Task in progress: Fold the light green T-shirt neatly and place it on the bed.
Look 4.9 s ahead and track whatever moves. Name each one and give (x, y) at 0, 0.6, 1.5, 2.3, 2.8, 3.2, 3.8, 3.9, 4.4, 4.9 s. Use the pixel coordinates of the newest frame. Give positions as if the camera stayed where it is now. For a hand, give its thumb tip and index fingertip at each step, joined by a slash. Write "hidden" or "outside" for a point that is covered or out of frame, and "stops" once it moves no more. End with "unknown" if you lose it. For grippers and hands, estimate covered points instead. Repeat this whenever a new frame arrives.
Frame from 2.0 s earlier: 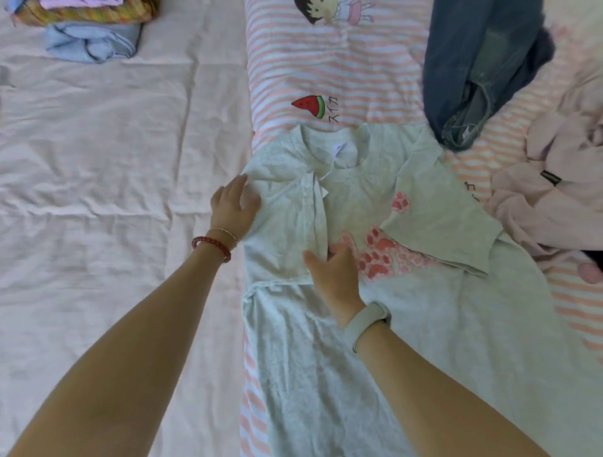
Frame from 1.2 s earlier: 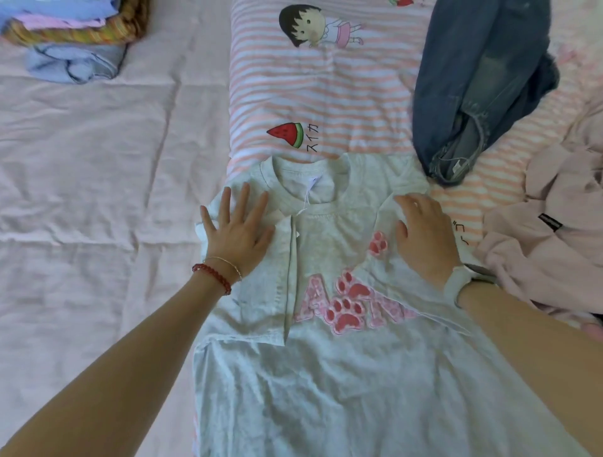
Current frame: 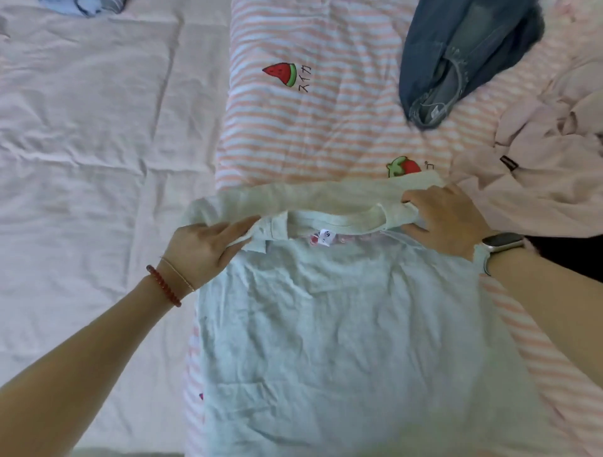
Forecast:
light green T-shirt: (353, 311) (352, 344) (352, 331) (347, 262) (343, 297) (341, 312) (344, 318) (341, 315) (335, 314) (333, 315)
left hand: (250, 234)/(258, 217) (275, 377)/(259, 363) (245, 240)/(230, 215) (193, 114)/(184, 115) (201, 305)/(214, 300) (202, 381)/(213, 377) (315, 322)/(308, 286) (287, 298)/(279, 263) (352, 339)/(341, 301) (354, 336)/(355, 303)
right hand: (401, 220)/(404, 204) (462, 329)/(446, 324) (411, 216)/(416, 191) (473, 127)/(475, 118) (480, 302)/(462, 285) (474, 373)/(461, 354) (379, 310)/(375, 279) (413, 285)/(412, 256) (464, 314)/(478, 312) (450, 313)/(451, 278)

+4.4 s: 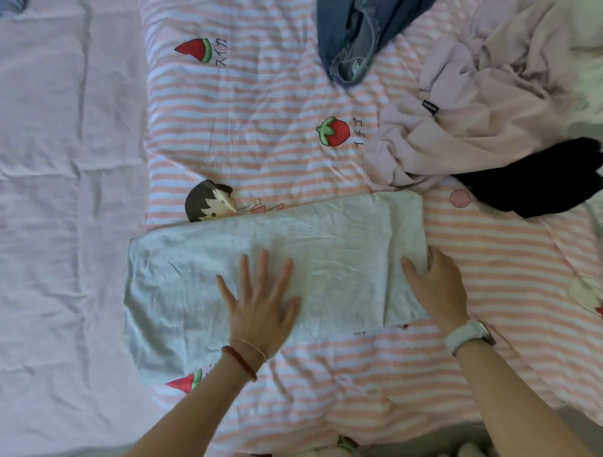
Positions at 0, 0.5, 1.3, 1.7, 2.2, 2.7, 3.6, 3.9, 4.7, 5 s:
light green T-shirt: (281, 278) (269, 279) (185, 296) (185, 302) (195, 300) (192, 307) outside outside outside outside
left hand: (295, 297)/(284, 266) (302, 296)/(301, 265) (150, 326)/(161, 320) (151, 329)/(123, 297) (188, 283)/(154, 254) (160, 293)/(156, 296) outside outside outside outside
right hand: (402, 258)/(418, 254) (368, 254)/(365, 221) (221, 358)/(212, 328) (258, 366)/(223, 342) (245, 280)/(249, 246) (255, 277)/(264, 265) outside outside outside outside

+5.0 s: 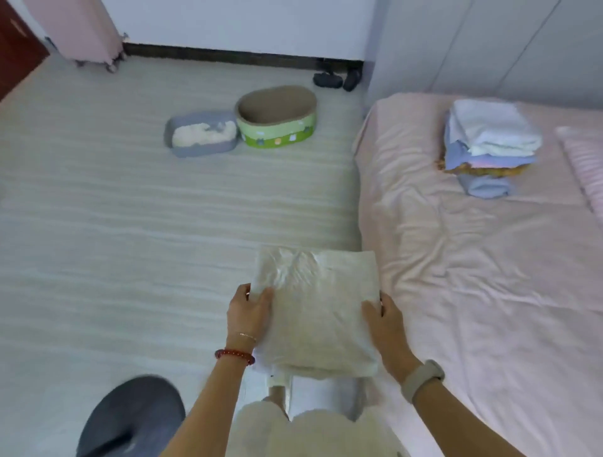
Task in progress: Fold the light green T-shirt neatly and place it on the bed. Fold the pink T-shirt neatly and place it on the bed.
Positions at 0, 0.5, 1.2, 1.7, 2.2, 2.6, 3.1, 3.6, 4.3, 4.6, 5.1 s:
light green T-shirt: (316, 311) (405, 192) (507, 85) (499, 123) stops
left hand: (267, 288)/(262, 292) (381, 157)/(376, 159) (505, 56)/(498, 59) (494, 103)/(502, 93) (492, 122)/(503, 118) (528, 137)/(535, 141) (498, 333)/(515, 349) outside outside outside outside
right hand: (364, 301)/(363, 291) (448, 201)/(454, 194) (528, 95)/(539, 80) (512, 133)/(537, 140) (500, 127)/(519, 129) (524, 174)/(530, 178) (441, 386)/(446, 395) outside outside outside outside

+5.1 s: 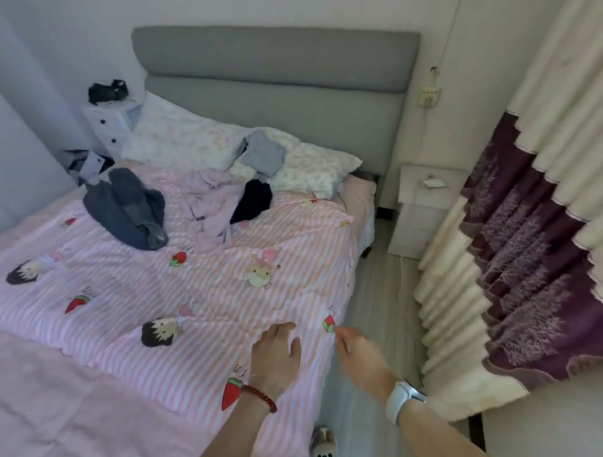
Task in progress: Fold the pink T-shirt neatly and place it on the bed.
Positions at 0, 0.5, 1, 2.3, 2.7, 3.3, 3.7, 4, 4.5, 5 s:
pink T-shirt: (209, 203) (209, 203) (214, 198) (241, 288) (241, 283) (234, 308) (235, 308) (219, 275) (158, 175) (147, 156)
left hand: (296, 334)/(295, 318) (247, 220)/(241, 216) (232, 215)/(220, 208) (246, 300)/(222, 286) (192, 297)/(200, 302) (212, 316)/(209, 315) (213, 322)/(194, 322) (175, 242)/(151, 229) (40, 155)/(46, 157) outside
right hand: (338, 336)/(330, 331) (278, 206)/(272, 207) (263, 200)/(257, 203) (251, 263)/(254, 247) (248, 231)/(243, 232) (220, 278)/(208, 259) (201, 287)/(206, 286) (156, 209)/(164, 213) outside outside

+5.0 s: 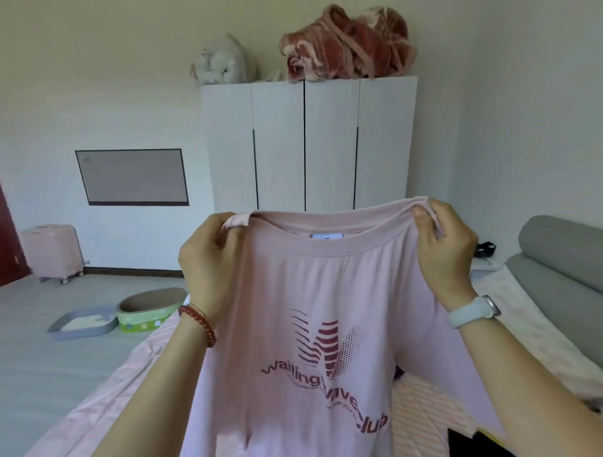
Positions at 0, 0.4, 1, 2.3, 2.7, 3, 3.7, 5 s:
pink T-shirt: (325, 363) (304, 368) (297, 448) outside outside outside outside outside
left hand: (238, 219)/(248, 223) (250, 255)/(238, 265) (262, 385)/(257, 375) outside outside outside outside outside
right hand: (419, 205)/(415, 207) (357, 245)/(360, 243) (319, 387)/(316, 380) outside outside outside outside outside

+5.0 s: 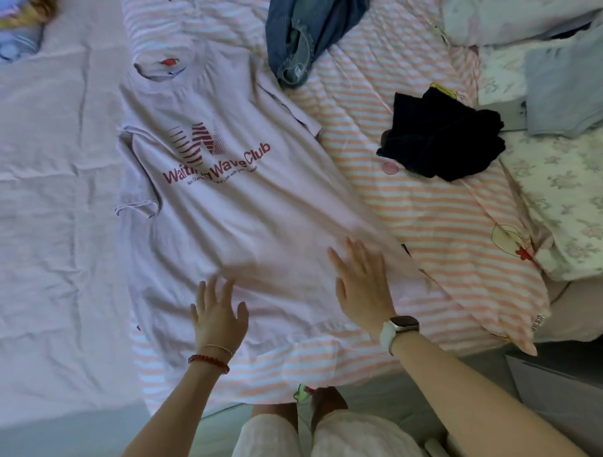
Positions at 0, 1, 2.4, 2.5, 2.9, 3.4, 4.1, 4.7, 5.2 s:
pink T-shirt: (245, 207) (219, 189) (193, 171) (208, 181) (214, 182) (210, 185) (225, 194) (230, 183) (228, 166)
left hand: (241, 303)/(231, 277) (88, 195)/(85, 195) (121, 176)/(125, 174) (145, 192)/(142, 198) (119, 169)/(126, 176) (103, 176)/(109, 183) (228, 152)/(214, 132) (266, 124)/(259, 95) (303, 105)/(299, 77)
right hand: (340, 277)/(332, 247) (160, 194)/(152, 180) (162, 89)/(163, 88) (191, 119)/(200, 107) (127, 106)/(130, 106) (99, 89)/(105, 87) (281, 91)/(290, 119) (328, 50)/(340, 41) (357, 73)/(358, 81)

